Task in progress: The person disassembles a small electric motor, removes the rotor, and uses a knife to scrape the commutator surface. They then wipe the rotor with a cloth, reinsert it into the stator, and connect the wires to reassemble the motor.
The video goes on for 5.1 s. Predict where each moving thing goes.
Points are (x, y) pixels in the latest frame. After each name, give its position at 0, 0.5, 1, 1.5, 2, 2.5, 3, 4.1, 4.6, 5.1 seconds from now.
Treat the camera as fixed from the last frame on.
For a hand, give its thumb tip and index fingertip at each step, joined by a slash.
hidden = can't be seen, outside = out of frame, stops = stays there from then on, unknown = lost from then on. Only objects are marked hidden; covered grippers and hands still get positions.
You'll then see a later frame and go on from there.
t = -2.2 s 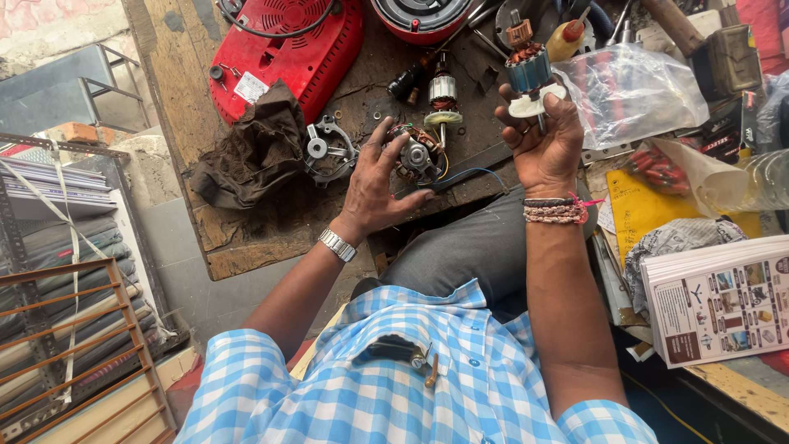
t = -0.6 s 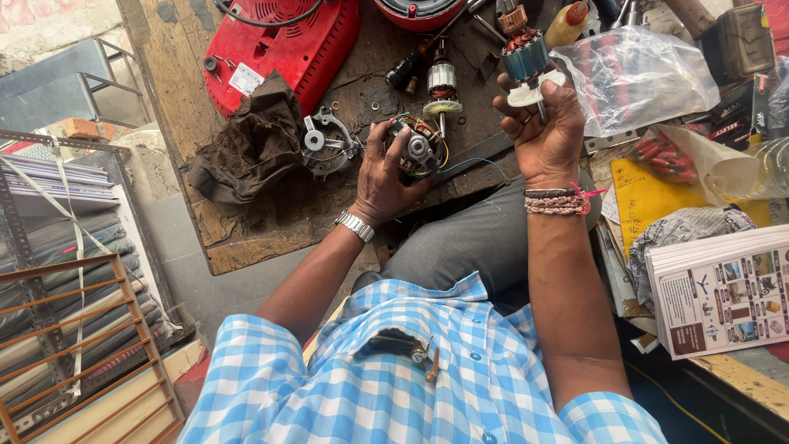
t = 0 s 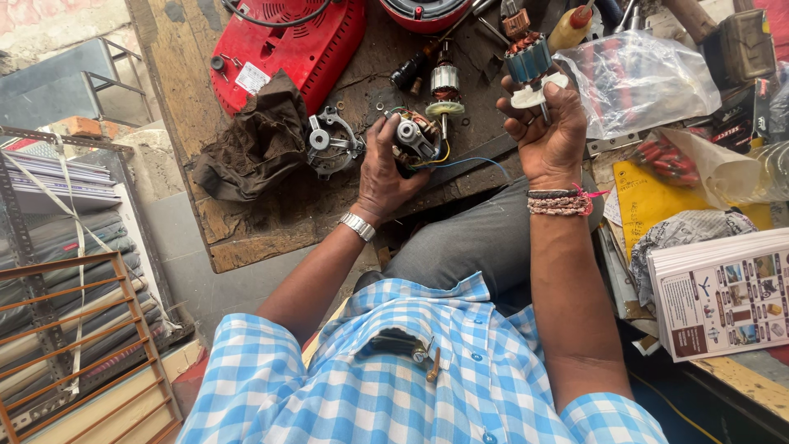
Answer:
blue rotor with white fan: (529, 62) (524, 62) (509, 68) (471, 87) (512, 62) (517, 62) (525, 57) (527, 55) (474, 55) (408, 112)
motor stator with coloured wires: (417, 139) (418, 140) (354, 38) (382, 49) (343, 54) (370, 80) (363, 86) (369, 97) stops
silver rotor with yellowish fan: (445, 80) (445, 80) (445, 80) (445, 80) (445, 80) (445, 80) (445, 80) (492, 61) (489, 52) (486, 42)
left hand: (430, 171)/(395, 114) (431, 168)/(398, 113) (322, 50)/(353, 27) (351, 46)/(392, 32) (380, 79)/(317, 24) (379, 114)/(349, 46) (378, 123)/(339, 53) (494, 45)/(492, 30) (486, 79)/(467, 31) (428, 128)/(410, 86)
right hand: (553, 84)/(535, 63) (547, 83)/(529, 64) (528, 94)/(530, 60) (485, 117)/(500, 71) (526, 91)/(538, 59) (531, 89)/(544, 57) (538, 88)/(551, 56) (544, 84)/(551, 56) (509, 87)/(497, 68) (435, 94)/(439, 87)

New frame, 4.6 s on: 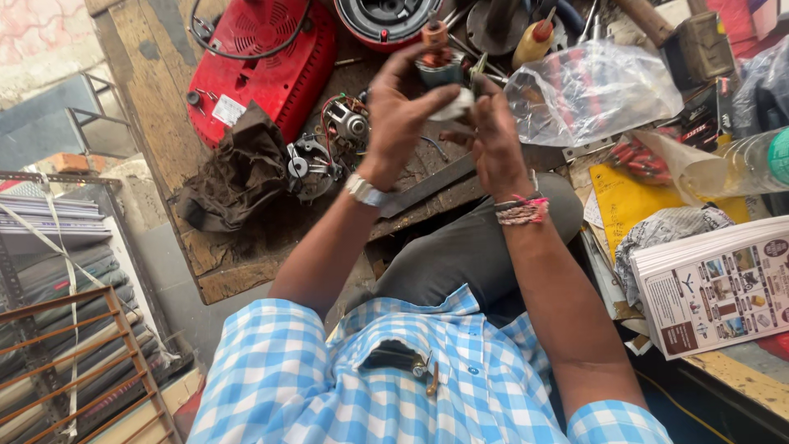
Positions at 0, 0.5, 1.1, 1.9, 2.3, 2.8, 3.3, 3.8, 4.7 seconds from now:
blue rotor with white fan: (441, 72) (384, 130) (396, 134) (401, 137) (413, 135) (420, 135) (417, 142) (416, 143) (450, 91)
left hand: (454, 94)/(433, 49) (403, 145)/(382, 105) (414, 156)/(395, 111) (413, 162)/(404, 112) (431, 163)/(420, 116) (432, 157)/(419, 111) (425, 160)/(413, 121) (426, 158)/(420, 127) (458, 111)/(430, 48)
right hand: (477, 101)/(466, 82) (411, 109)/(414, 102) (454, 95)/(447, 82) (444, 112)/(434, 101) (467, 102)/(450, 88) (457, 100)/(452, 91) (473, 77)/(460, 87) (454, 93)/(448, 91) (483, 119)/(466, 96)

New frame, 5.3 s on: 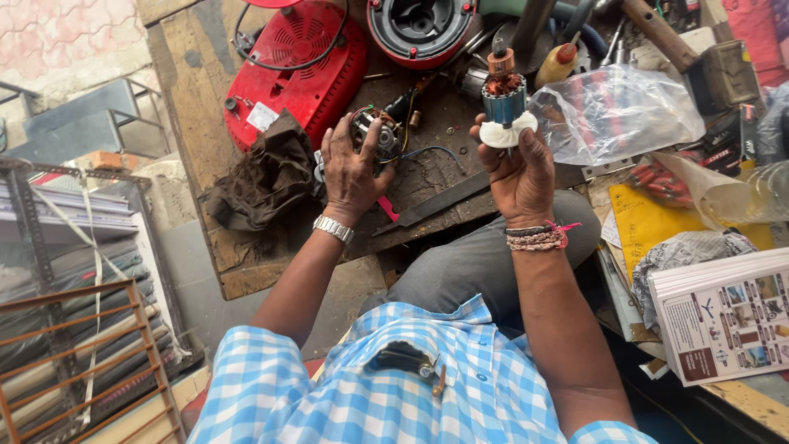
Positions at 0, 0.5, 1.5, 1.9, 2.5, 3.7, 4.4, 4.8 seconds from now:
blue rotor with white fan: (504, 101) (509, 98) (465, 108) (474, 104) (476, 99) (479, 105) (481, 110) (481, 113)
motor stator with coloured wires: (376, 134) (368, 122) (413, 2) (453, 36) (451, 39) (463, 60) (469, 73) (469, 77)
left hand: (391, 167)/(376, 117) (384, 155)/(346, 91) (434, 48)/outside (465, 82)/outside (465, 78)/(438, 2) (474, 93)/(452, 20) (488, 102)/(456, 37) (486, 96)/(451, 45)
right hand: (525, 130)/(505, 105) (533, 131)/(508, 107) (487, 137)/(486, 101) (495, 132)/(494, 98) (482, 137)/(504, 97) (481, 142)/(507, 103) (489, 136)/(502, 104) (490, 131)/(499, 106)

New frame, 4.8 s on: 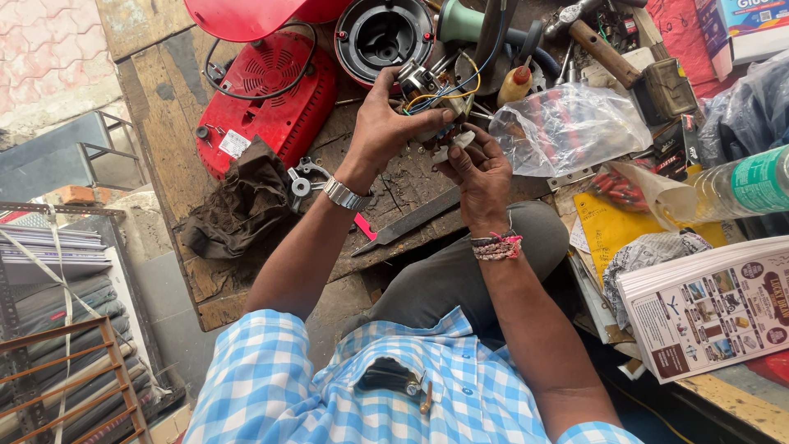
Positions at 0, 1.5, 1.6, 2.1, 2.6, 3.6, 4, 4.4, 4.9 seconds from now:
blue rotor with white fan: (446, 133) (428, 131) (430, 131) (459, 141) (448, 146) (442, 157) (446, 156) stops
motor stator with coloured wires: (432, 101) (413, 129) (417, 129) (435, 136) (430, 143) (426, 146) (427, 146) (428, 138) (423, 136)
left hand: (448, 117)/(413, 73) (389, 112)/(422, 115) (390, 114)/(428, 121) (395, 114)/(439, 144) (402, 117)/(440, 134) (402, 125)/(430, 130) (404, 127)/(434, 134) (419, 157)/(432, 128) (415, 155)/(420, 125)
right hand: (455, 148)/(462, 126) (419, 182)/(486, 108) (414, 183)/(478, 109) (431, 169)/(466, 128) (423, 175)/(461, 123) (416, 182)/(460, 126) (419, 182)/(465, 126) (418, 184)/(469, 125) (415, 191)/(461, 120)

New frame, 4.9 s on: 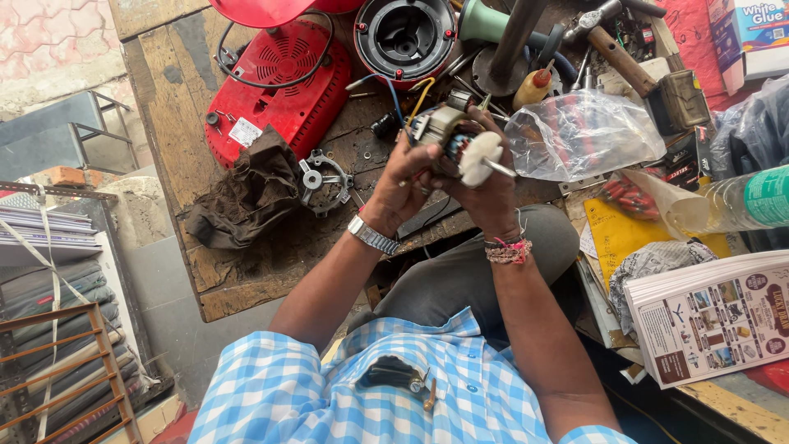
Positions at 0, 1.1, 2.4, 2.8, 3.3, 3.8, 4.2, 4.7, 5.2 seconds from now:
blue rotor with white fan: (462, 146) (451, 141) (460, 150) (470, 150) (462, 155) (459, 155) (475, 146) (481, 139) (476, 143)
motor stator with coloured wires: (440, 130) (436, 122) (451, 135) (464, 135) (462, 141) (459, 140) (477, 130) stops
left hand: (432, 148)/(436, 118) (444, 151)/(417, 90) (461, 167)/(429, 97) (474, 172)/(446, 92) (451, 166)/(456, 92) (446, 144)/(452, 77) (335, 105)/(372, 121) (355, 141)/(456, 141) (409, 178)/(404, 129)
right hand: (429, 185)/(479, 115) (458, 156)/(451, 146) (429, 178)/(475, 125) (442, 173)/(478, 127) (456, 175)/(467, 131) (457, 175)/(467, 129) (472, 157)/(478, 122) (482, 153)/(494, 129) (472, 156)/(485, 125)

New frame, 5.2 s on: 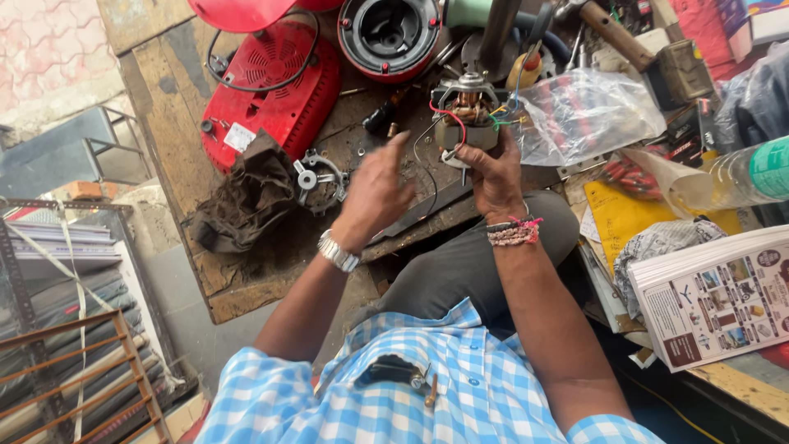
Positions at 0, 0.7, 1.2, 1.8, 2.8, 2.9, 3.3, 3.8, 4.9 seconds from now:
blue rotor with white fan: (466, 137) (463, 141) (428, 141) (430, 130) (447, 137) (448, 138) (443, 139) (417, 180) (392, 185)
motor stator with coloured wires: (466, 121) (457, 125) (415, 129) (411, 118) (432, 121) (432, 122) (428, 123) (416, 163) (393, 173)
left hand: (402, 176)/(394, 127) (473, 152)/(432, 79) (394, 131)/(411, 124) (412, 141)/(396, 106) (451, 156)/(394, 88) (453, 157)/(396, 87) (449, 155)/(394, 88) (430, 194)/(397, 126) (521, 391)/(541, 400)
right hand: (462, 150)/(475, 118) (437, 154)/(481, 115) (420, 184)/(469, 110) (417, 178)/(473, 113) (471, 156)/(451, 150) (463, 157)/(453, 145) (432, 173)/(460, 137) (462, 147)/(442, 152) (497, 140)/(510, 125)

